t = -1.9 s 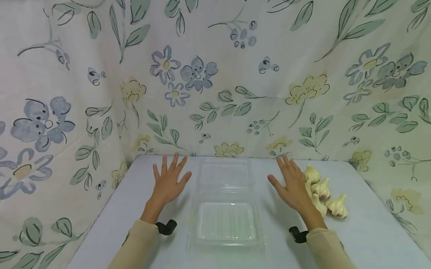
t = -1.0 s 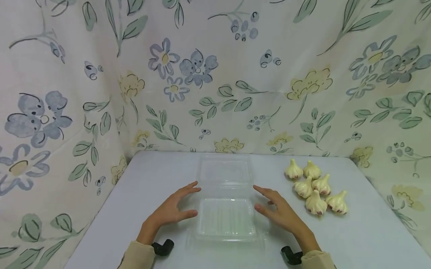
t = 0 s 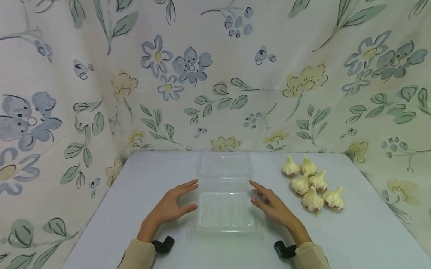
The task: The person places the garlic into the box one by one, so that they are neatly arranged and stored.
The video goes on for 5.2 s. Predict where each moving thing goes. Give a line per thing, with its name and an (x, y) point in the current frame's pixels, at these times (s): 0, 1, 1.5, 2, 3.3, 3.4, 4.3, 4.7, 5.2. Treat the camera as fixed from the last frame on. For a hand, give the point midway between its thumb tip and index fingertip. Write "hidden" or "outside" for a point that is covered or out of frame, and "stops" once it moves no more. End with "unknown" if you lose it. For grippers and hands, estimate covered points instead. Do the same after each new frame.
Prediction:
white garlic bulb: (312, 200) (312, 200) (312, 200) (312, 200) (310, 201) (311, 201) (306, 194) (293, 191) (279, 188)
right hand: (251, 193) (263, 187) (293, 180) (313, 187) (310, 200) (310, 200) (305, 193) (294, 191) (280, 187)

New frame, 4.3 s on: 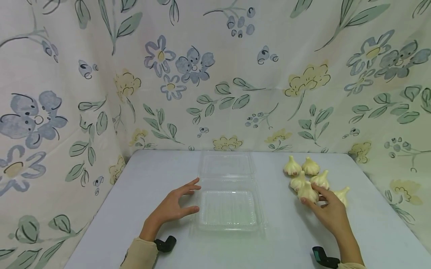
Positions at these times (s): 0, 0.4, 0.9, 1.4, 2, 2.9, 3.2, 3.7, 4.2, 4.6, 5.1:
white garlic bulb: (308, 194) (295, 190) (281, 187) (270, 184) (253, 183) (231, 177) (222, 177) (213, 183) (211, 193) (210, 196) (209, 197)
right hand: (307, 193) (296, 190) (282, 187) (270, 185) (253, 184) (228, 178) (219, 178) (210, 184) (208, 195) (207, 198) (206, 200)

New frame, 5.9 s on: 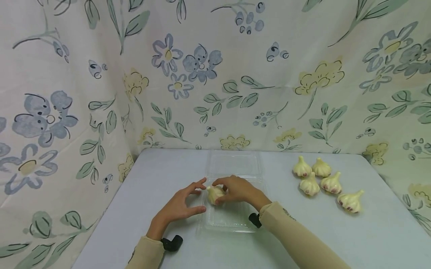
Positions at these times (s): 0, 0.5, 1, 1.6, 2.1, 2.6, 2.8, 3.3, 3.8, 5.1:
white garlic bulb: (309, 186) (309, 186) (309, 186) (309, 186) (309, 186) (309, 186) (309, 186) (307, 185) (303, 180) (249, 173)
right hand: (214, 196) (219, 192) (238, 182) (268, 176) (295, 174) (312, 177) (311, 181) (307, 183) (305, 178) (247, 173)

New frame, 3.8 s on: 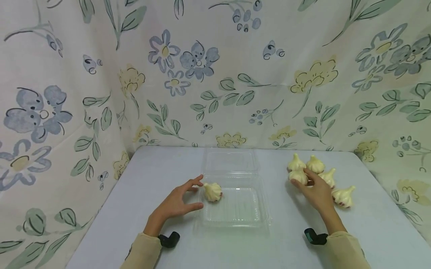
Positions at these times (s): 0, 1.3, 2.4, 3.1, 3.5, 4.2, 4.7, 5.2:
white garlic bulb: (298, 176) (246, 170) (218, 198) (217, 205) (217, 207) (215, 208) stops
right hand: (299, 175) (243, 170) (214, 201) (212, 208) stops

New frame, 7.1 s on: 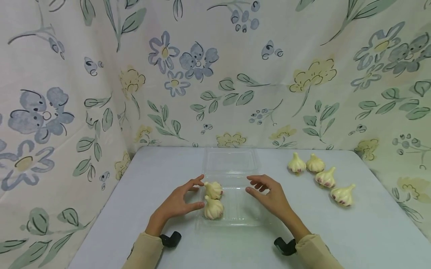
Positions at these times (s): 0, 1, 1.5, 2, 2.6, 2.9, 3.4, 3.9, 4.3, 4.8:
white garlic bulb: (343, 196) (343, 196) (343, 196) (343, 196) (343, 196) (343, 196) (342, 195) (339, 195) (339, 195) (333, 192)
right hand: (247, 185) (277, 183) (305, 177) (331, 172) (361, 176) (356, 182) (346, 191) (343, 190) (342, 192) (337, 190)

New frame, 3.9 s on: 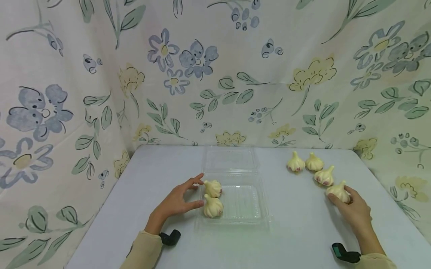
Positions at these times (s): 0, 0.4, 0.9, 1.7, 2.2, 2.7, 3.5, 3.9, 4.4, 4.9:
white garlic bulb: (338, 194) (338, 193) (332, 190) (308, 183) (295, 179) (279, 177) (253, 181) (247, 183) (240, 186) (236, 188)
right hand: (342, 189) (341, 190) (336, 189) (310, 183) (296, 179) (281, 177) (254, 181) (247, 184) (239, 186) (234, 188)

